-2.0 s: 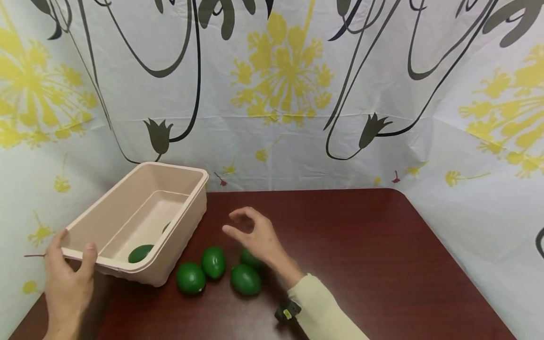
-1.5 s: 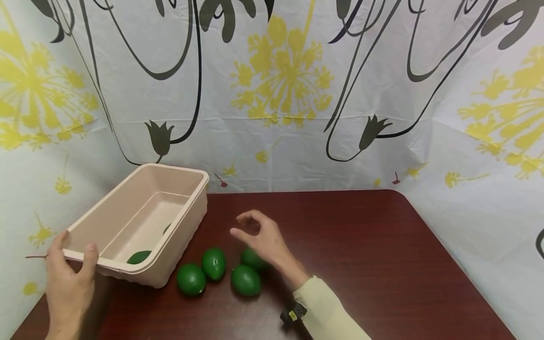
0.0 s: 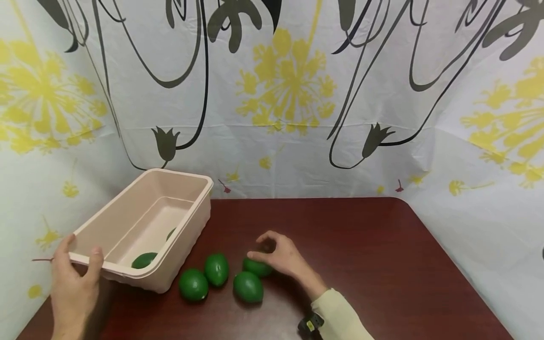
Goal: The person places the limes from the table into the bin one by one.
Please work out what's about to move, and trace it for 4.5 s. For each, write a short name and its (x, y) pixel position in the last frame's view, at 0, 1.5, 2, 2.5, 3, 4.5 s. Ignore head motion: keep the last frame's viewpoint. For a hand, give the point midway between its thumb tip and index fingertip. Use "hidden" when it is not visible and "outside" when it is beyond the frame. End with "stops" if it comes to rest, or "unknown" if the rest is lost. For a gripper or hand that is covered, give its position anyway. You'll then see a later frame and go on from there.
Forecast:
green lime: (258, 265) (256, 251) (254, 245) (245, 241) (241, 242) (221, 235)
right hand: (257, 248) (257, 244) (255, 239) (249, 237) (244, 237) (224, 232)

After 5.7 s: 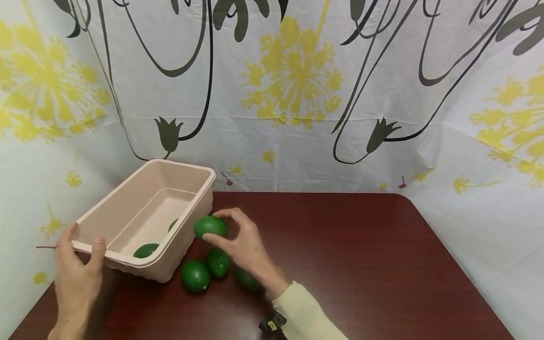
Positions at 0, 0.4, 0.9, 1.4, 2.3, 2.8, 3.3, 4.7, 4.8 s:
green lime: (211, 229) (209, 228) (203, 226) (197, 227) (187, 229) (184, 226) (181, 222) (163, 218) (162, 218)
right hand: (213, 227) (211, 225) (205, 224) (198, 225) (190, 227) (188, 224) (184, 222) (168, 217) (167, 217)

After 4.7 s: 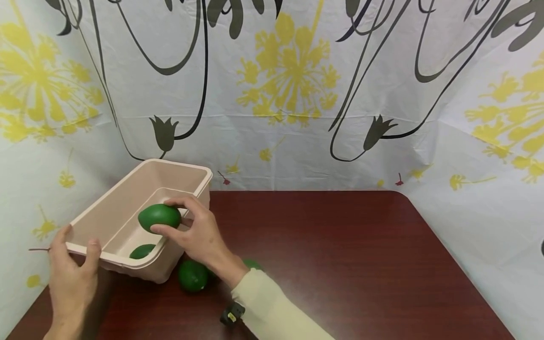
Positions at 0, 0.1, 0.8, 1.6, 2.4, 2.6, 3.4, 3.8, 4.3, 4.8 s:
green lime: (159, 218) (158, 218) (153, 219) (160, 240) hidden hidden hidden hidden hidden hidden
right hand: (163, 217) (163, 217) (155, 218) (162, 220) (191, 222) (198, 221) (215, 230) (221, 232) (228, 235) (233, 241)

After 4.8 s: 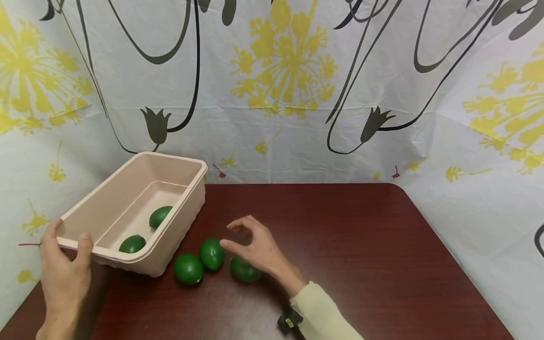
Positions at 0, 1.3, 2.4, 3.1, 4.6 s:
green lime: (246, 268) (246, 268) (246, 267) (244, 252) (233, 239)
right hand: (228, 236) (240, 253) (242, 266) (239, 248) (232, 233)

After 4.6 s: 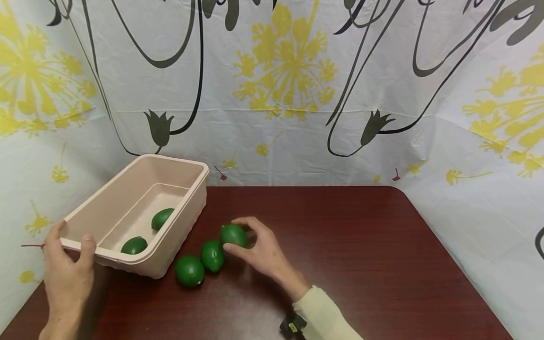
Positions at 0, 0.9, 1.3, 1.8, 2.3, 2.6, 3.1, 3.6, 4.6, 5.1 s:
green lime: (235, 237) (226, 235) (222, 232) (220, 234) (213, 228) (212, 224) (205, 220) (201, 219) (192, 216) (184, 218)
right hand: (233, 234) (224, 232) (221, 230) (219, 231) (213, 226) (211, 222) (204, 218) (199, 217) (192, 214) (184, 217)

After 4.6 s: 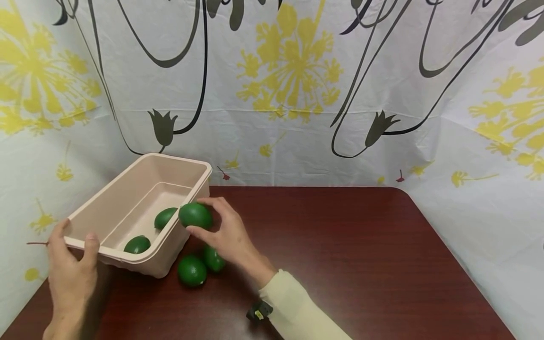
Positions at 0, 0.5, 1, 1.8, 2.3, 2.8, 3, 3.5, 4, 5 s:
green lime: (196, 216) (187, 218) (181, 217) (177, 214) (174, 211) (168, 212) (167, 210) (150, 229) stops
right hand: (196, 215) (188, 217) (181, 218) (177, 214) (176, 211) (171, 209) (170, 208) (175, 213) (188, 219) (203, 238)

